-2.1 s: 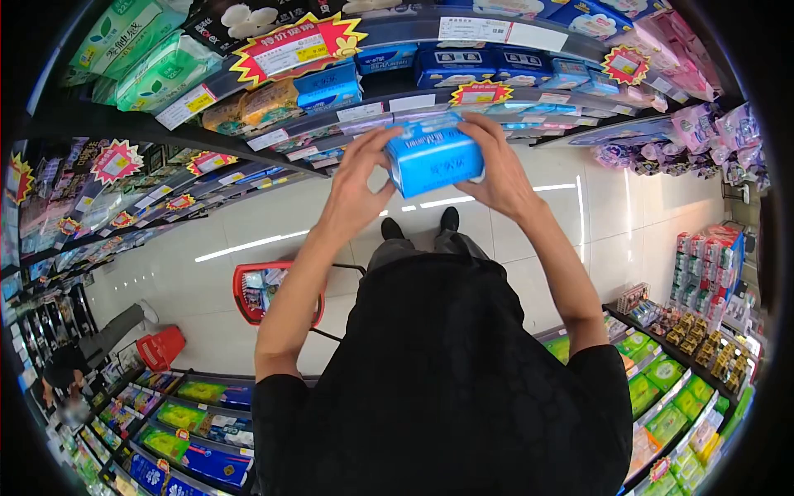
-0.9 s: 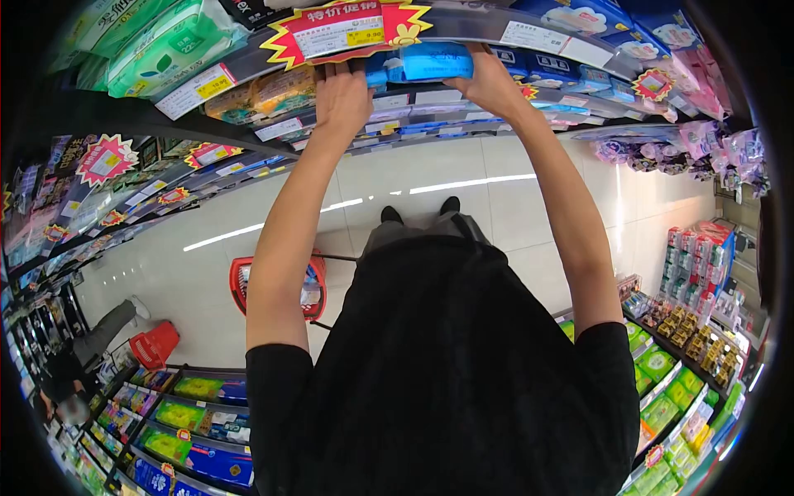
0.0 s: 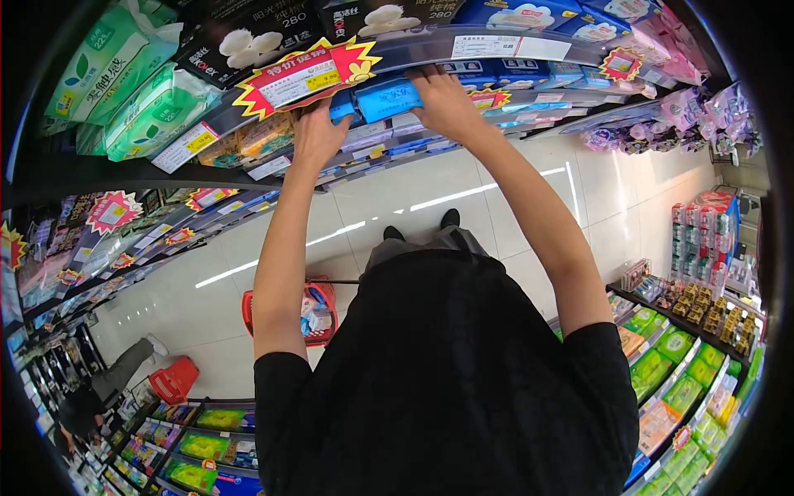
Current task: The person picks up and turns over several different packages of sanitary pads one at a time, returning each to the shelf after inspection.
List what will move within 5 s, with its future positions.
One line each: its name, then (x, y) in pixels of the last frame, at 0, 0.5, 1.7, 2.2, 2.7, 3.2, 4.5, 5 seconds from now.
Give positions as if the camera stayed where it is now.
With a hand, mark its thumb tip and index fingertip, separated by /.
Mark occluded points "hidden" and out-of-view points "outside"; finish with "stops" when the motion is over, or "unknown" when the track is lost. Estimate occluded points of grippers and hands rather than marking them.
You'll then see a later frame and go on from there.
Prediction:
pale blue cotton sanitary pad pack: hidden hidden (507, 109) (507, 109) (507, 109) (512, 113) (572, 251) (572, 254)
left hand: (350, 118)/(334, 88) (374, 109)/(363, 82) (435, 259)/(426, 265) (443, 289)/(436, 296) (471, 199)/(462, 192) (513, 125)/(494, 108) (568, 229)/(563, 252) (573, 244)/(570, 242)
right hand: (415, 106)/(410, 73) (408, 105)/(402, 84) (548, 256)/(548, 247) (537, 259)/(536, 250) (522, 161)/(525, 146) (530, 109)/(527, 102) (614, 234)/(590, 252) (609, 248)/(592, 270)

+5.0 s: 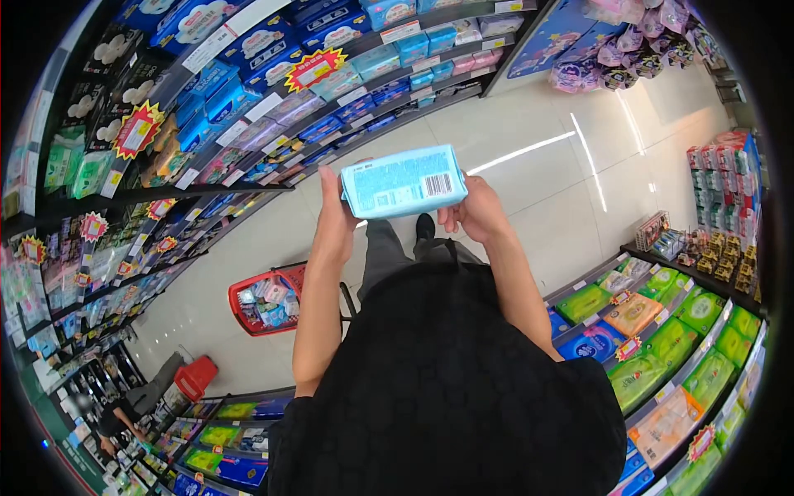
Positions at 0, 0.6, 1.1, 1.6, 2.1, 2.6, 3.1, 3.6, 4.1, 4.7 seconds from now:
pale blue cotton sanitary pad pack: (403, 182) (399, 184) (404, 193) (397, 174) (397, 194) (353, 173) (298, 163) (340, 135) (399, 80) (382, 64)
left hand: (330, 165)/(371, 166) (346, 190)/(380, 189) (394, 236)/(352, 174) (377, 210)/(349, 173) (339, 202)/(353, 162) (317, 192)/(308, 139) (280, 190)/(261, 140) (319, 164)/(306, 131) (375, 80)/(370, 92) (374, 72)/(368, 75)
right hand: (453, 160)/(436, 196) (465, 157)/(434, 184) (444, 177)/(429, 173) (437, 179)/(427, 157) (437, 221)/(423, 181) (401, 208)/(409, 149) (321, 178)/(314, 128) (360, 145)/(371, 95) (416, 70)/(421, 71) (395, 53)/(400, 54)

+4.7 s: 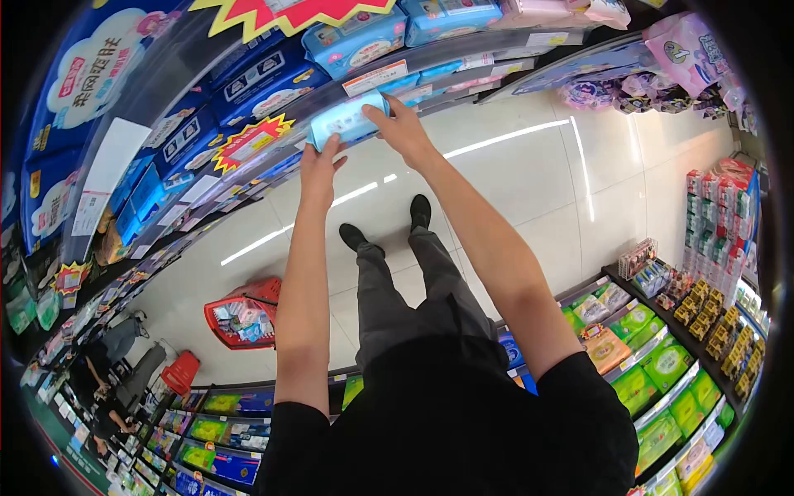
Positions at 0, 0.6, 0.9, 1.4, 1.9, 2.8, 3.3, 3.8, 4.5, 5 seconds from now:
bright blue sanitary pad pack: (148, 196) (148, 196) (148, 196) (148, 196) (148, 196) (148, 196) (148, 199) (150, 199) (142, 319) (154, 322)
left hand: (336, 136)/(329, 131) (335, 126)/(311, 119) (338, 129)/(309, 121) (329, 192)/(312, 175) (274, 288)/(271, 274) (132, 247)/(108, 225) (143, 235)/(122, 206) (139, 236)/(121, 214) (133, 337)/(116, 293) (131, 336)/(154, 332)
right hand: (367, 109)/(375, 98) (359, 96)/(359, 94) (360, 96)/(362, 94) (398, 148)/(400, 135) (462, 229)/(459, 221) (153, 240)/(146, 220) (154, 216)/(132, 196) (156, 211)/(126, 193) (150, 352)/(140, 302) (149, 319)/(160, 316)

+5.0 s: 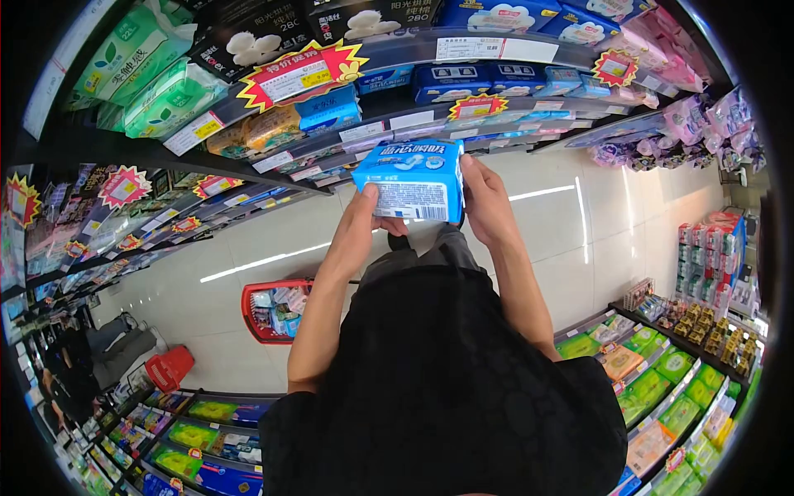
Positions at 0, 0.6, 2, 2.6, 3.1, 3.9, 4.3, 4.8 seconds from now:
bright blue sanitary pad pack: (412, 181) (435, 188) (431, 183) (400, 104) (387, 102) (382, 98) (387, 93) (387, 93)
left hand: (367, 185)/(395, 195) (387, 181)/(402, 181) (397, 219)/(414, 189) (383, 124)/(363, 83) (370, 119)/(354, 82) (367, 119)/(361, 89) (399, 207)/(389, 180) (492, 241)/(493, 209)
right hand: (466, 157)/(445, 171) (485, 174)/(467, 204) (470, 182)/(457, 168) (425, 128)/(429, 79) (416, 106)/(408, 65) (405, 103)/(398, 80) (473, 210)/(475, 199) (497, 234)/(501, 216)

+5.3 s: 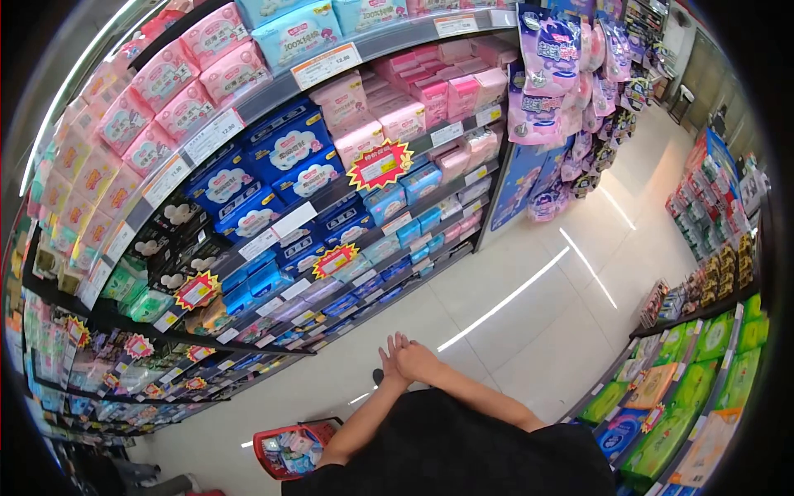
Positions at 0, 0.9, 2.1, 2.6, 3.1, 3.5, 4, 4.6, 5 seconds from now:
large dark blue sanitary pad pack with cloud logo: (293, 143) (293, 143) (314, 205) (352, 280) (357, 288) (363, 289) (329, 290) (363, 258) (304, 150)
left hand: (418, 363)/(404, 337) (275, 298)/(253, 279) (294, 232)/(264, 192) (282, 267)/(318, 272) (305, 288)/(326, 296) (311, 290)/(332, 295) (329, 290)/(353, 281) (309, 268)/(310, 256) (280, 176)/(256, 175)
right hand: (395, 361)/(393, 342) (354, 239)/(352, 228) (321, 204)/(281, 163) (354, 236)/(353, 245) (371, 245)/(358, 274) (376, 246)/(360, 273) (340, 312)/(332, 261) (366, 258)/(369, 222) (314, 144)/(319, 126)

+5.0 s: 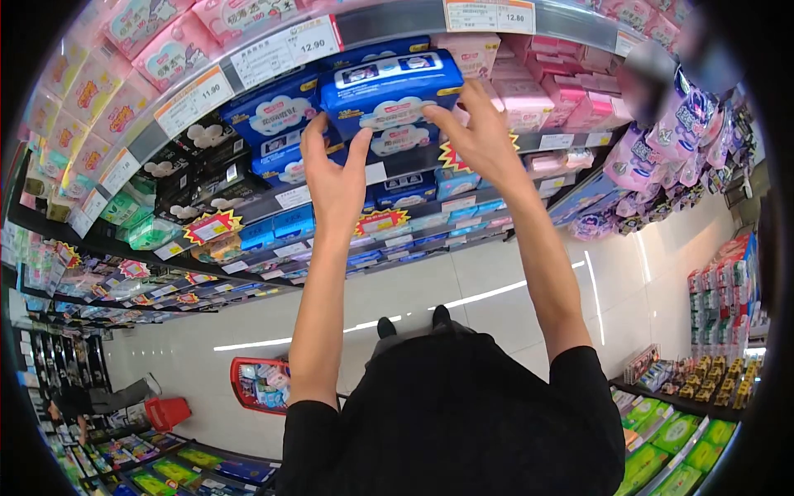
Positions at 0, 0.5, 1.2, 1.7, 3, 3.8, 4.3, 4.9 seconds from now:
pale blue cotton sanitary pad pack: hidden hidden (428, 222) (428, 222) (430, 223) (436, 354) (409, 374) (420, 399)
large dark blue sanitary pad pack with cloud logo: (392, 94) (374, 93) (386, 125) hidden hidden hidden hidden hidden
left hand: (367, 132)/(330, 117) (364, 120)/(335, 112) (365, 320)/(352, 311) (358, 391)/(350, 385) (427, 233)/(409, 224) (417, 353)/(409, 335) (363, 366)/(384, 390) (378, 397)/(391, 384)
right hand: (431, 107)/(442, 84) (428, 103)/(441, 87) (486, 255)/(487, 241) (453, 350)/(458, 339) (447, 227)/(450, 214) (463, 352)/(462, 324) (442, 366)/(427, 380) (452, 377)/(437, 394)

